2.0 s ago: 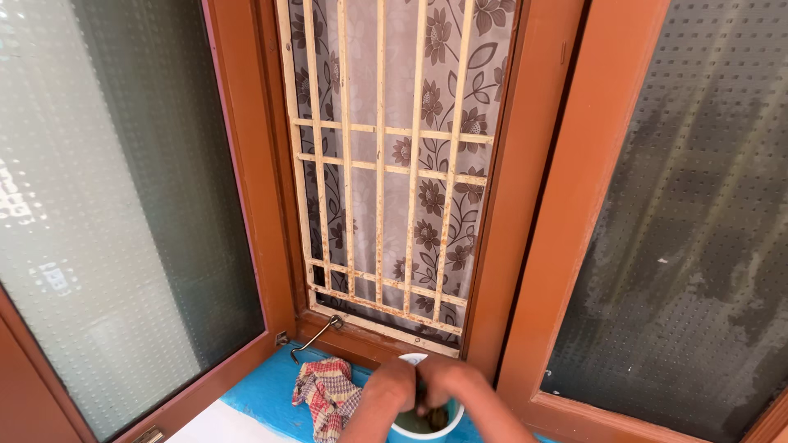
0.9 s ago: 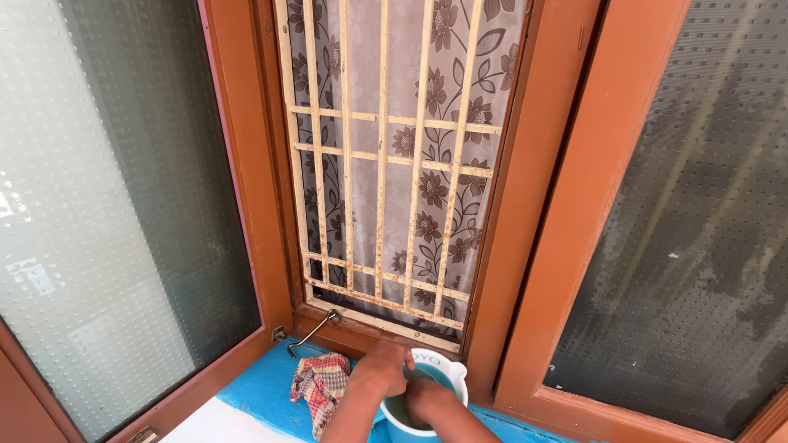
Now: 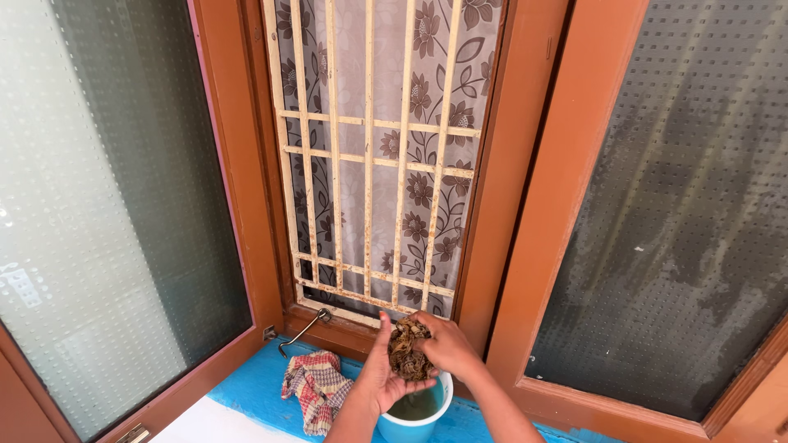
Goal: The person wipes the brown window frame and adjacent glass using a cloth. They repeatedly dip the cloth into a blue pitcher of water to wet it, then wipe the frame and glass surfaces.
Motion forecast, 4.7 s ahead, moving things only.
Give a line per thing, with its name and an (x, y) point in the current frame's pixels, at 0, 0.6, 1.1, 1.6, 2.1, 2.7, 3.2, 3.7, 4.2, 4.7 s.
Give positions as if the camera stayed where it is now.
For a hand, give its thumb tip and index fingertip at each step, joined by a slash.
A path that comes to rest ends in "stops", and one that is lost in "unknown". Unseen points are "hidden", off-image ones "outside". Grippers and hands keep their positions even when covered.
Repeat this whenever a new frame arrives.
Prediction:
dark brown wet rag: (410, 351) (409, 351) (415, 351) (420, 341) (425, 352) (422, 355) (418, 358) (415, 363) (483, 399) outside
left hand: (382, 318)/(419, 338) (439, 379)/(426, 363) (436, 384)/(418, 368) (435, 377)/(426, 366) (438, 387)/(418, 376) (431, 370)/(414, 371) (424, 375)/(410, 374) (438, 396)/(413, 357) (442, 399)/(433, 371) outside/(477, 427)
right hand: (420, 348)/(415, 324) (402, 342)/(388, 318) (409, 327)/(401, 330) (407, 320)/(409, 310) (419, 308)/(409, 313) (423, 313)/(417, 321) (415, 316)/(409, 321) (432, 346)/(427, 337) (475, 381)/(489, 362) (475, 439)/(486, 429)

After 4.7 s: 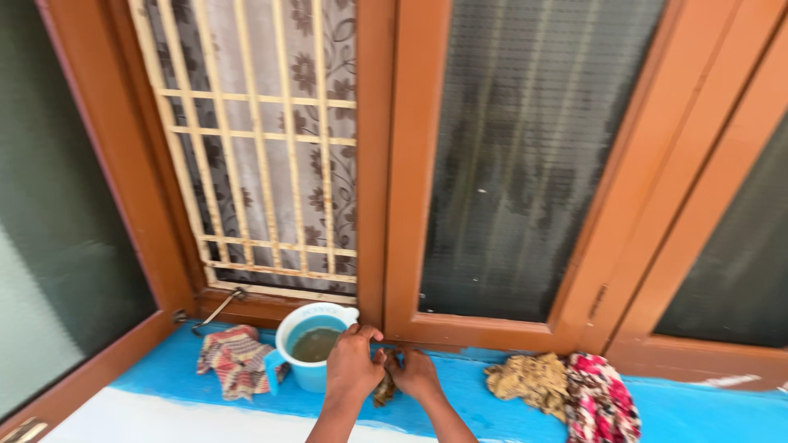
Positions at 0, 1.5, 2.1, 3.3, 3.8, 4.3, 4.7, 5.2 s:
tan patterned cloth: (532, 380) (583, 347) (750, 199) (777, 281) outside outside outside (722, 313)
left hand: (379, 352)/(377, 338) (588, 339)/(587, 334) (715, 208)/(747, 162) outside (771, 126)/outside (768, 125)/outside (750, 146)/outside outside
right hand: (383, 356)/(393, 348) (621, 346)/(625, 326) (737, 224)/(754, 190) outside outside outside outside (738, 318)/(777, 303)

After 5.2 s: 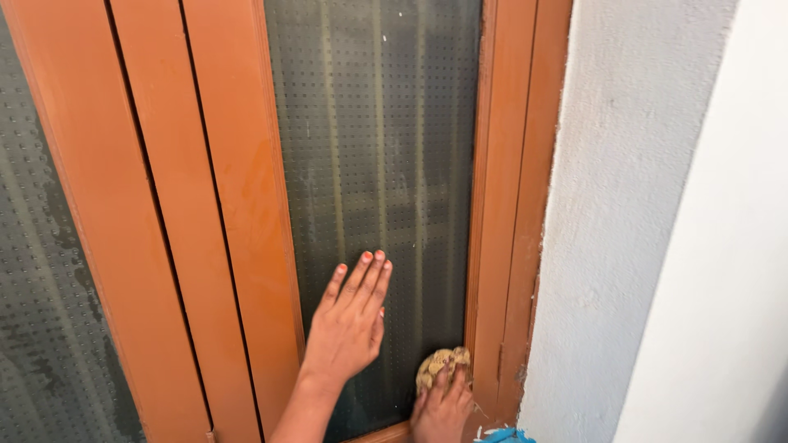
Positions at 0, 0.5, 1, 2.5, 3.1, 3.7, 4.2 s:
tan patterned cloth: (445, 370) (498, 279) (506, 95) (381, 213) (389, 405) (377, 296) outside
left hand: (379, 309)/(384, 260) (420, 282)/(426, 236) (419, 285)/(421, 242) (285, 320)/(271, 270) (296, 330)/(286, 280) (293, 331)/(285, 281) (286, 339)/(279, 292)
right hand: (427, 389)/(447, 361) (471, 272)/(505, 251) (486, 89)/(515, 63) (349, 231)/(350, 189) (366, 429)/(363, 406) (344, 322)/(350, 296) outside

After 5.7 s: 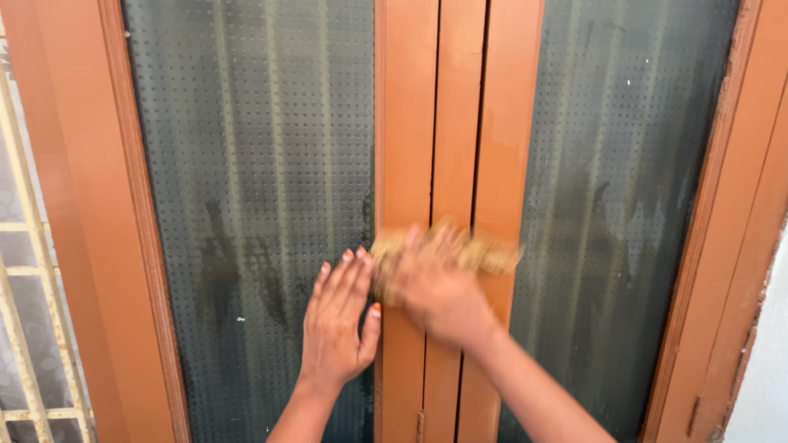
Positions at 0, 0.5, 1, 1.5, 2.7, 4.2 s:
tan patterned cloth: (433, 256) (431, 98) (456, 110) (453, 212) (501, 269) (399, 415)
left hand: (373, 304)/(365, 255) (408, 173)/(385, 120) (439, 183)/(422, 122) (429, 267)/(425, 228) (468, 287)/(458, 240) (356, 433)/(356, 400)
right hand: (406, 289)/(387, 265) (402, 123)/(380, 84) (438, 138)/(422, 90) (435, 241)/(428, 204) (469, 285)/(461, 254) (388, 427)/(374, 391)

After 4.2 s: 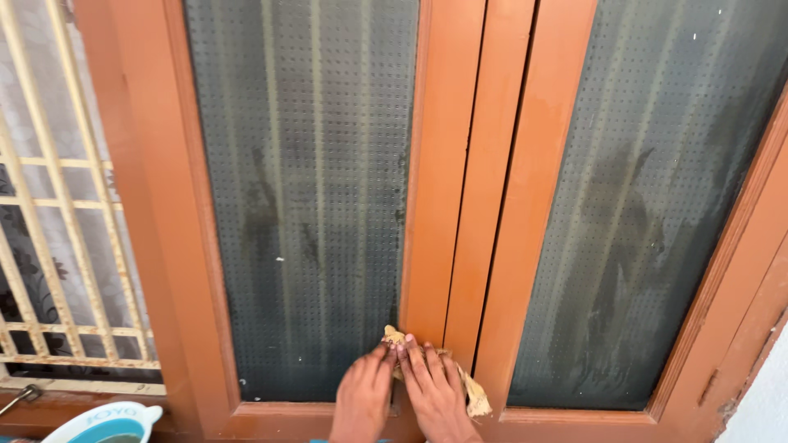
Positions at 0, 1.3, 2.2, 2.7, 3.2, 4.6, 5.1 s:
tan patterned cloth: (428, 367) (356, 218) (247, 224) (292, 375) (268, 331) (223, 440) outside
left hand: (386, 376)/(388, 347) (219, 293)/(190, 254) (196, 302)/(184, 260) (198, 313)/(192, 267) (201, 319)/(189, 277) outside/(208, 404) outside
right hand: (417, 375)/(406, 341) (352, 227)/(339, 188) (234, 234)/(220, 201) (283, 376)/(264, 353) (259, 339)/(238, 312) outside/(247, 430) outside

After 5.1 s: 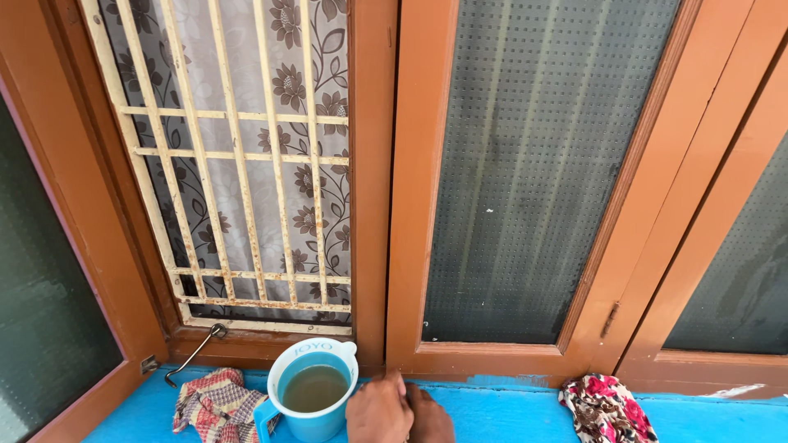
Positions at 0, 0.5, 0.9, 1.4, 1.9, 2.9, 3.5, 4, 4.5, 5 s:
dark brown wet rag: hidden (448, 310) (428, 343) (422, 351) (440, 350) (526, 355) (491, 360) (503, 356) (548, 354) (575, 239)
tan patterned cloth: (420, 387) (420, 406) (413, 403) (405, 396) (407, 403) (404, 406) (398, 379) (399, 376) (394, 382) (405, 351)
left hand: (398, 400)/(397, 390) (406, 344)/(383, 311) (400, 350)/(381, 319) (401, 353)/(385, 321) (400, 354)/(386, 325) (398, 356)/(387, 329) (412, 360)/(381, 330) (411, 358)/(381, 328) (406, 359)/(377, 328) (413, 324)/(389, 297)
right hand: (403, 411)/(403, 385) (447, 328)/(442, 301) (437, 366)/(428, 338) (419, 371)/(422, 344) (421, 373)/(423, 348) (510, 367)/(519, 355) (486, 384)/(494, 360) (503, 380)/(508, 358) (542, 375)/(545, 354) (575, 272)/(578, 246)

